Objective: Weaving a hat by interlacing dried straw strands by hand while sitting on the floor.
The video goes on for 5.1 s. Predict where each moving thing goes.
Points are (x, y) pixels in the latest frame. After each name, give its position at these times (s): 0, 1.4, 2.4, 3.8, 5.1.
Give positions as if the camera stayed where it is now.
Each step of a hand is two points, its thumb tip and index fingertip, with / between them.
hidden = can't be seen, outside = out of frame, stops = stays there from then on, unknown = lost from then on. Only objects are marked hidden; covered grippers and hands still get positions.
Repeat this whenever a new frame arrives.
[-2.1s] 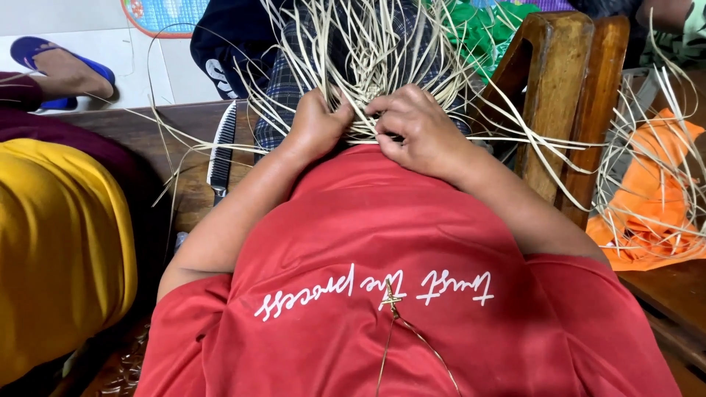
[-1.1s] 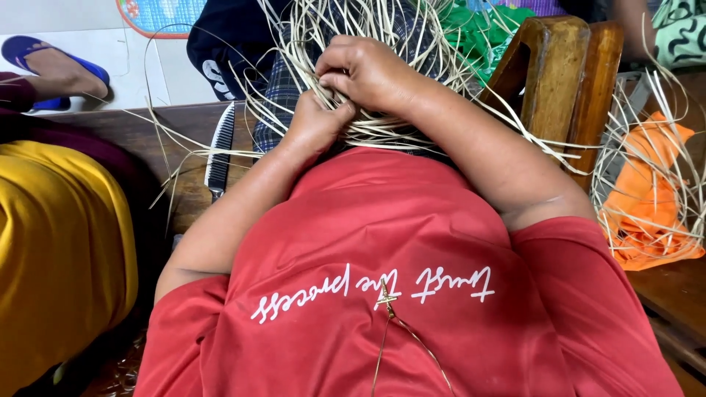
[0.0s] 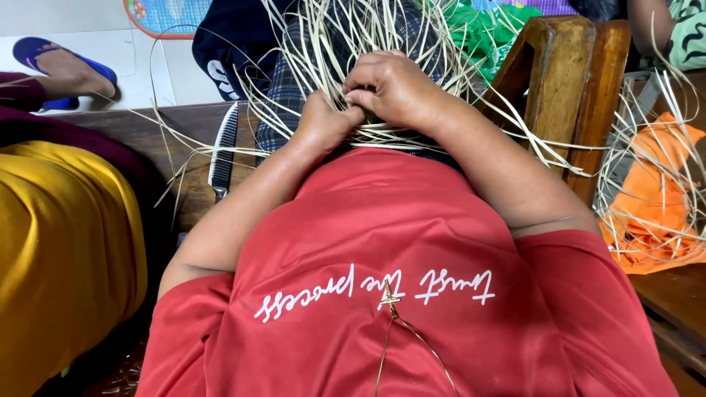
right hand: (351, 98)/(351, 93) (390, 110)/(389, 107) (371, 101)/(365, 99) (383, 123)/(386, 124) (442, 34)/(442, 33)

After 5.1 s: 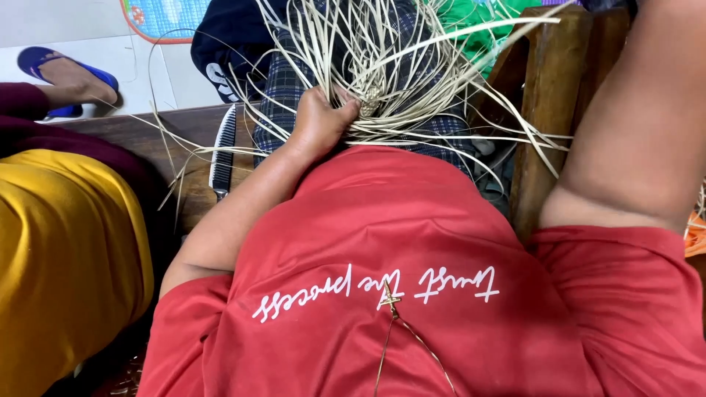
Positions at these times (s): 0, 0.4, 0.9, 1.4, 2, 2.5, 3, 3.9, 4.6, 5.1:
partly woven straw hat: (370, 95) (367, 96) (365, 97) (363, 99) (353, 101) (351, 105) (354, 102) (359, 97) stops
left hand: (359, 109)/(354, 109) (354, 104)/(349, 103) (345, 81)/(347, 89) (201, 7)/(208, 13) (331, 110)/(313, 104) (327, 115)/(315, 120) (341, 114)/(331, 124) (343, 100)/(344, 100) (350, 105)/(349, 103) (349, 103)/(350, 101)
right hand: (437, 24)/(437, 23) (375, 96)/(374, 92) (368, 127)/(364, 114) (364, 121)/(359, 114) (362, 118)/(357, 109) (363, 119)/(358, 110) (361, 121)/(354, 112) (373, 106)/(372, 106) (363, 103)/(360, 97) (365, 98)/(363, 96)

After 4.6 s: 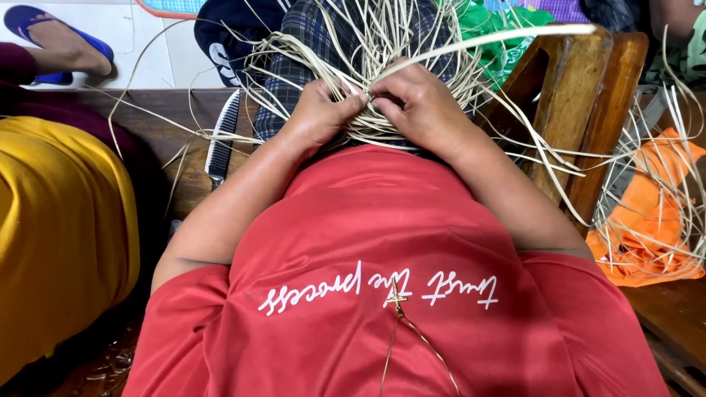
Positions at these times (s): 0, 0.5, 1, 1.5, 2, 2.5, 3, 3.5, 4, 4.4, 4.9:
left hand: (363, 99)/(361, 98) (362, 98)/(363, 96) (361, 91)/(359, 99) (359, 88)/(362, 94) (358, 103)/(356, 105) (350, 103)/(350, 106) (349, 107)/(350, 108) stops
right hand: (378, 99)/(375, 93) (380, 95)/(377, 92) (376, 98)/(378, 94) (381, 112)/(386, 112) (376, 101)/(390, 106) (378, 102)/(391, 104) (379, 102)/(369, 103) (381, 93)/(368, 94) (369, 92)/(360, 94) (374, 118)/(380, 117) (369, 124)/(376, 122)

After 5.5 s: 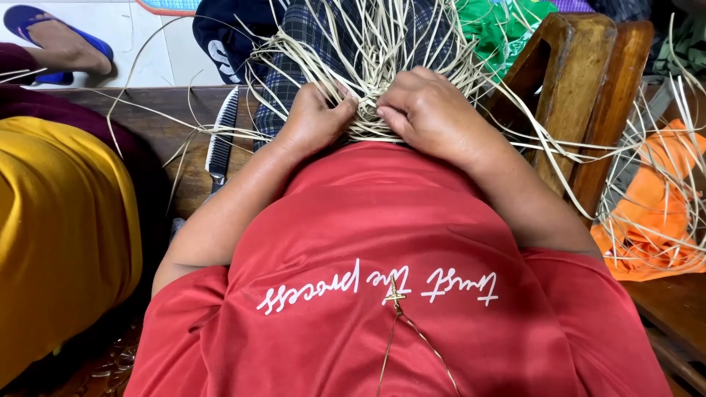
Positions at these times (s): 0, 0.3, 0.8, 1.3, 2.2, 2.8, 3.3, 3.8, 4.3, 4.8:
partly woven straw hat: (370, 92) (369, 90) (368, 89) (369, 90) (371, 89) (369, 89) (374, 89) (377, 91) (380, 90) (384, 91)
left hand: (353, 104)/(353, 105) (353, 104)/(354, 106) (349, 107)/(353, 101) (353, 109)/(356, 102) (359, 105)/(359, 104) (358, 99)/(357, 102) (360, 99)/(362, 100) (362, 98)/(366, 99) (368, 95)/(362, 100) (363, 98)/(368, 88)
right hand: (383, 112)/(386, 110) (378, 104)/(375, 100) (376, 108)/(377, 107) (357, 91)/(361, 90) (359, 88)/(361, 89) (371, 110)/(373, 107) (391, 102)/(387, 98) (385, 115)/(391, 108) (374, 79)/(372, 81) (393, 89)/(397, 90)

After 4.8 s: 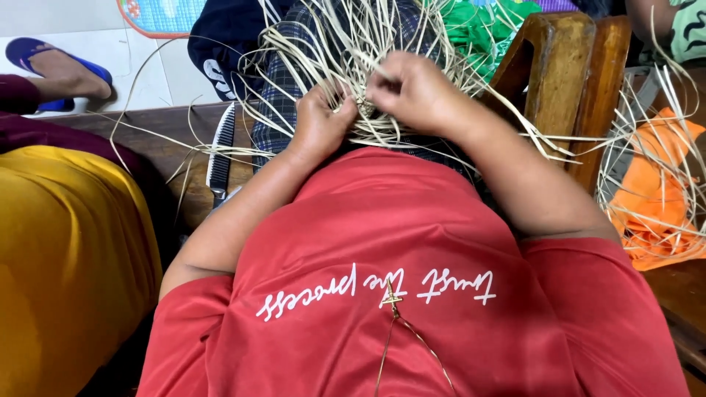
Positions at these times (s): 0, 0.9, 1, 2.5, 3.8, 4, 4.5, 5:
partly woven straw hat: (366, 95) (364, 101) (365, 100) (364, 96) (343, 102) (342, 104) (337, 104) (330, 103)
left hand: (348, 104)/(351, 94) (350, 100)/(350, 96) (351, 100)/(351, 97) (352, 101)/(344, 98) (323, 111)/(323, 116) (325, 114)/(329, 112) (323, 115)/(323, 112) (322, 118)/(323, 112)

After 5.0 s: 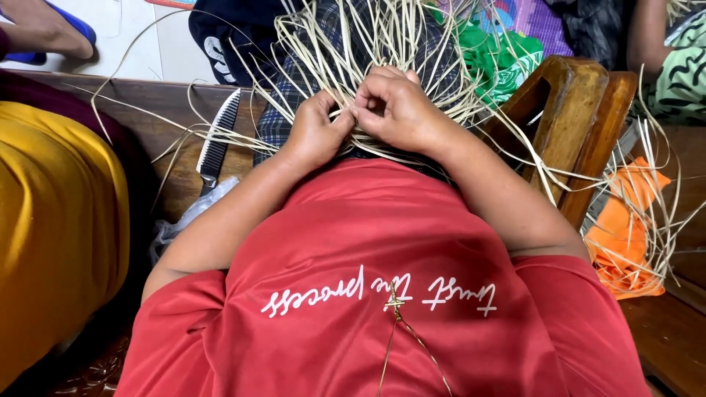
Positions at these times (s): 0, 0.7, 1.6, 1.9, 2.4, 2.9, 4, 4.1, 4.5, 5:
partly woven straw hat: (362, 103) (365, 102) (370, 101) (370, 104) (370, 105) (374, 106) (378, 110) (377, 109) stops
right hand: (360, 113)/(366, 112) (359, 126)/(365, 122) (373, 125)/(381, 122) (378, 120)/(384, 120) (378, 120)/(383, 118) (380, 119)/(390, 122) (370, 104)/(356, 85) (378, 99)/(368, 89) (366, 105)/(362, 104) (369, 134)/(371, 132)

